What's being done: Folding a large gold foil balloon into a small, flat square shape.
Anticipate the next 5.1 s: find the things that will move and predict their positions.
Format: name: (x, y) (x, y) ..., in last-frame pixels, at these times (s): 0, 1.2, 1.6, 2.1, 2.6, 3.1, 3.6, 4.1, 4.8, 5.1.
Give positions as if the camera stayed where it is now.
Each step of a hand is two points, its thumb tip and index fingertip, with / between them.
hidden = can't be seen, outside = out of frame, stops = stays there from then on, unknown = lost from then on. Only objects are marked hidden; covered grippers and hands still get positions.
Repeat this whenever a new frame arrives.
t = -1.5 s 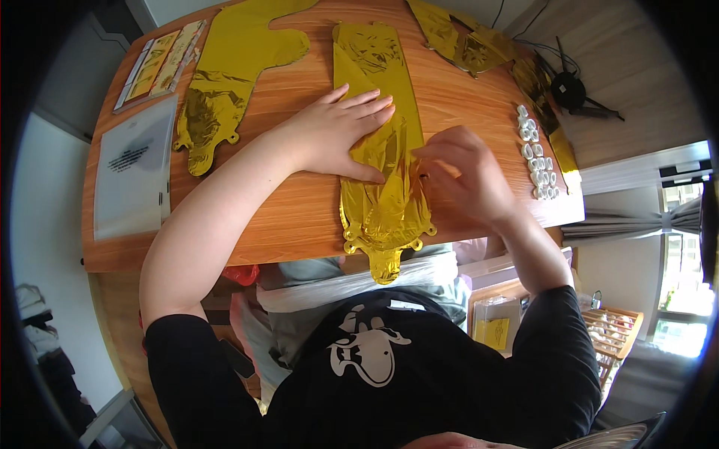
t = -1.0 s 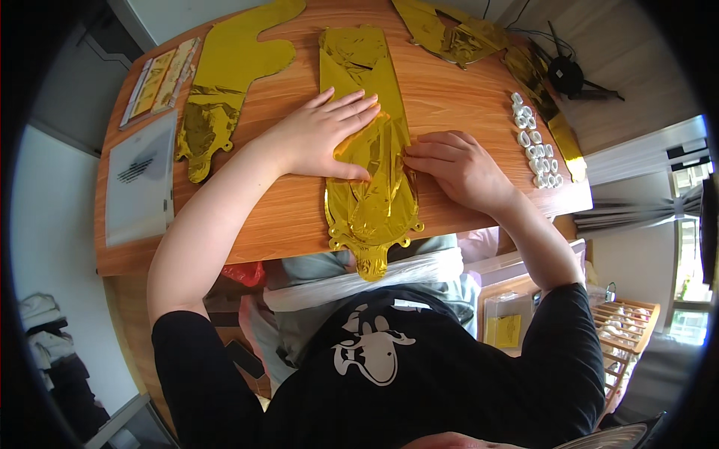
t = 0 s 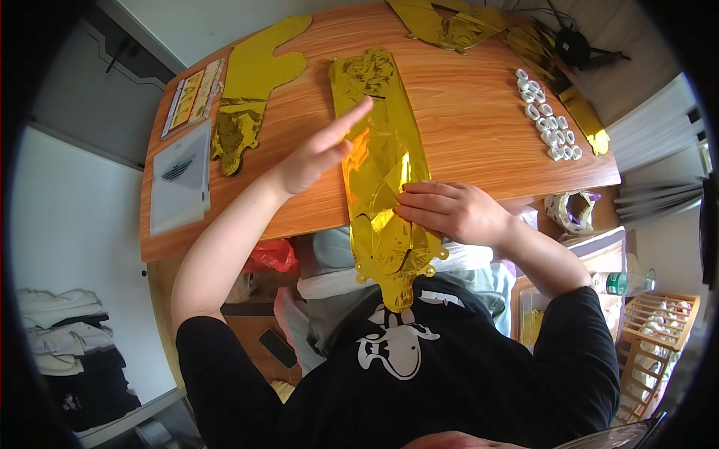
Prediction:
gold foil balloon with red sticker: (384, 174) (385, 180) (392, 177) (393, 177) (391, 178) (388, 177) (388, 179) (386, 175) (379, 133) (387, 140)
left hand: (356, 163)/(370, 105) (363, 213)/(399, 189) (364, 210)/(403, 192) (362, 211)/(401, 191) (359, 218)/(396, 197) (370, 220)/(394, 199) (363, 218)/(393, 200) (367, 224)/(395, 196) (362, 198)/(332, 127) (372, 206)/(343, 138)
right hand: (430, 221)/(404, 207) (530, 347)/(535, 349) (585, 399)/(595, 387) (537, 327)/(538, 318) (452, 224)/(439, 210) (442, 223)/(428, 208) (436, 224)/(417, 212) (423, 221)/(411, 204) (417, 176)/(418, 154) (414, 202)/(417, 175)

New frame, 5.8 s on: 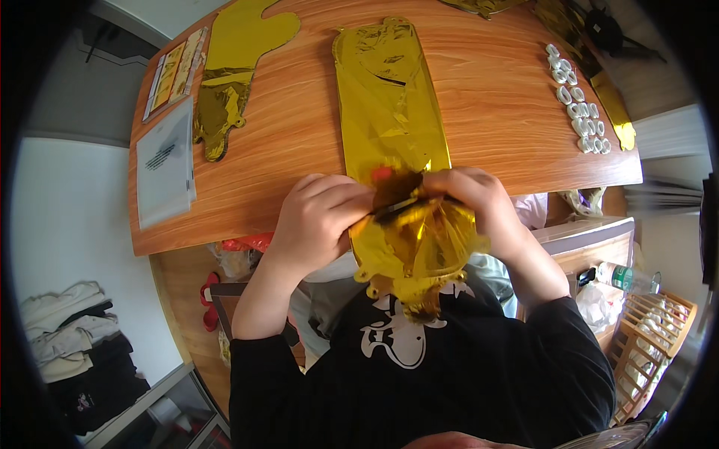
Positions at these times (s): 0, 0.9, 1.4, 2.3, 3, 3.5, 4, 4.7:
gold foil balloon with red sticker: (399, 163) (390, 110) (389, 108) (393, 105) (391, 106) (390, 110) (396, 121) (400, 122)
left hand: (364, 214)/(383, 195) (368, 185)/(349, 136) (384, 226)/(381, 195) (428, 232)/(426, 179) (425, 239)/(436, 185) (396, 223)/(404, 190) (358, 224)/(363, 214) (366, 224)/(366, 217)
right hand: (433, 218)/(420, 181) (416, 161)/(435, 87) (414, 161)/(434, 84) (451, 178)/(462, 111) (467, 186)/(464, 153) (454, 209)/(452, 191) (467, 211)/(464, 203) (467, 211)/(467, 207)

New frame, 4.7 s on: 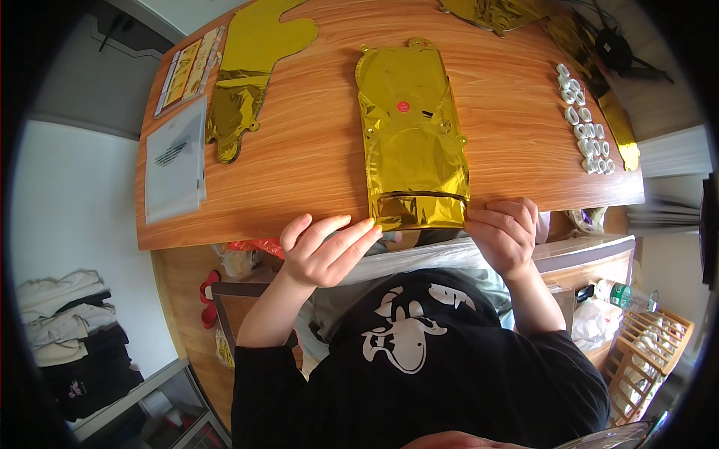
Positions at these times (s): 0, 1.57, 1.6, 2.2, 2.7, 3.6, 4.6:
gold foil balloon with red sticker: (412, 137) (404, 171) stops
left hand: (373, 234)/(374, 228) (361, 224)/(373, 175) (361, 226)/(373, 176) (358, 230)/(381, 178) (352, 214)/(378, 168) (350, 122)/(344, 91) (350, 251)/(361, 147)
right hand: (472, 226)/(472, 223) (459, 210)/(439, 170) (458, 212)/(439, 170) (456, 215)/(432, 175) (450, 205)/(432, 183) stops

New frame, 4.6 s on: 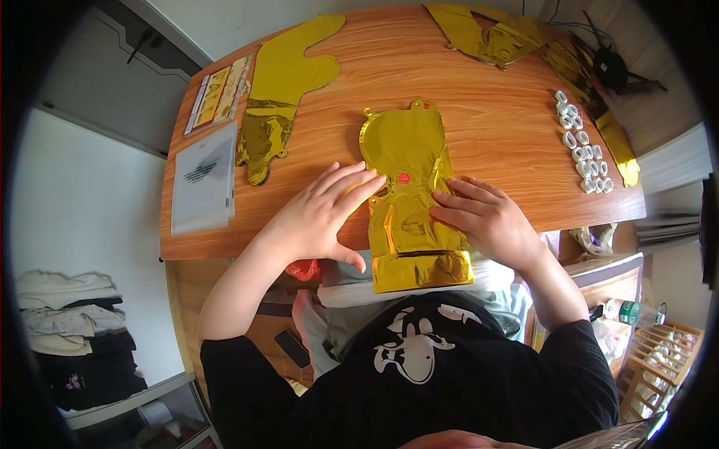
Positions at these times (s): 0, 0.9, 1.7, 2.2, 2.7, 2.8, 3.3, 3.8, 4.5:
gold foil balloon with red sticker: (412, 196) (412, 199) (410, 157) stops
left hand: (367, 270)/(379, 176) (372, 248)/(397, 208) (380, 200)/(358, 156) (372, 189)/(350, 147) (409, 181)/(417, 134) (413, 184)/(429, 136) (415, 189)/(429, 142) (416, 198)/(429, 144) (418, 202)/(426, 146)
right hand: (460, 227)/(440, 209) (458, 229)/(441, 206) (447, 182)/(458, 143) (444, 173)/(461, 127) (442, 173)/(456, 126) (443, 172)/(457, 126) (456, 188)/(465, 144) (453, 190)/(458, 158) (447, 185)/(438, 129)

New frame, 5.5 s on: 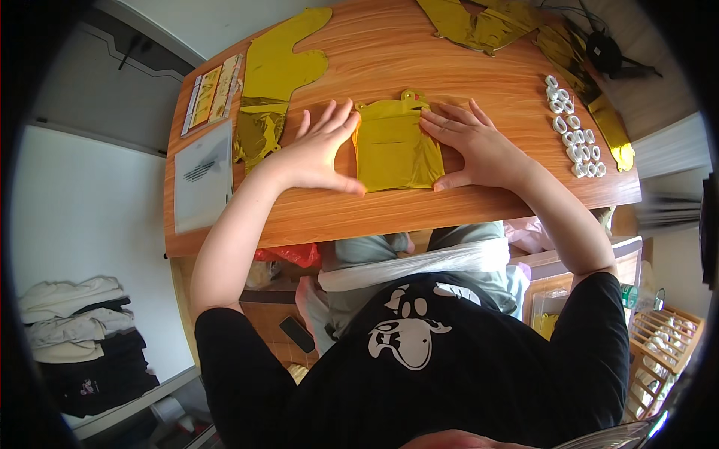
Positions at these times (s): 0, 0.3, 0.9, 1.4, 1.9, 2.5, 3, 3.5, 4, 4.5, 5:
left hand: (365, 185)/(357, 110) (418, 165)/(413, 113) (413, 178)/(417, 129) (414, 174)/(414, 120) (415, 173)/(414, 122) (415, 177)/(416, 126) unknown
right hand: (438, 191)/(423, 118) (439, 190)/(423, 117) (449, 156)/(438, 132) (448, 187)/(453, 178) (439, 182)/(447, 175) (439, 180)/(445, 176) (443, 179)/(448, 175) (455, 194)/(440, 176) (466, 204)/(450, 183) (467, 195)/(451, 185) (432, 150)/(408, 131)

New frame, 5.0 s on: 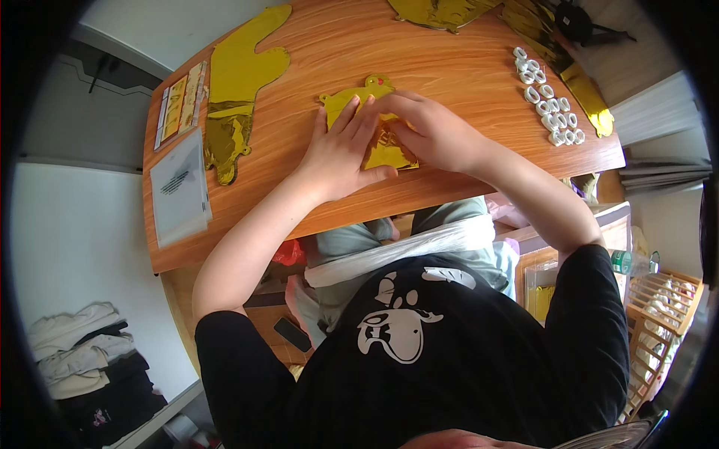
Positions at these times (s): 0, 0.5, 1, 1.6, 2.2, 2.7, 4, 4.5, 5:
gold foil balloon with red sticker: (371, 128) (363, 129) (365, 131) (365, 128) (371, 199) (383, 193) (383, 178) stops
left hand: (392, 171)/(376, 105) (313, 146)/(311, 120) (319, 208)/(328, 184) (328, 217)/(336, 185) (357, 239)/(374, 219) (349, 177)/(328, 128) (392, 160)/(394, 115) (393, 161)/(394, 116) (392, 163)/(399, 120)
right hand: (400, 133)/(374, 117) (340, 151)/(322, 119) (341, 158)/(324, 127) (342, 148)/(324, 118) (426, 247)/(393, 200) (424, 179)/(416, 136) (417, 147)/(400, 138) (414, 149)/(396, 142) (421, 163)/(401, 152)

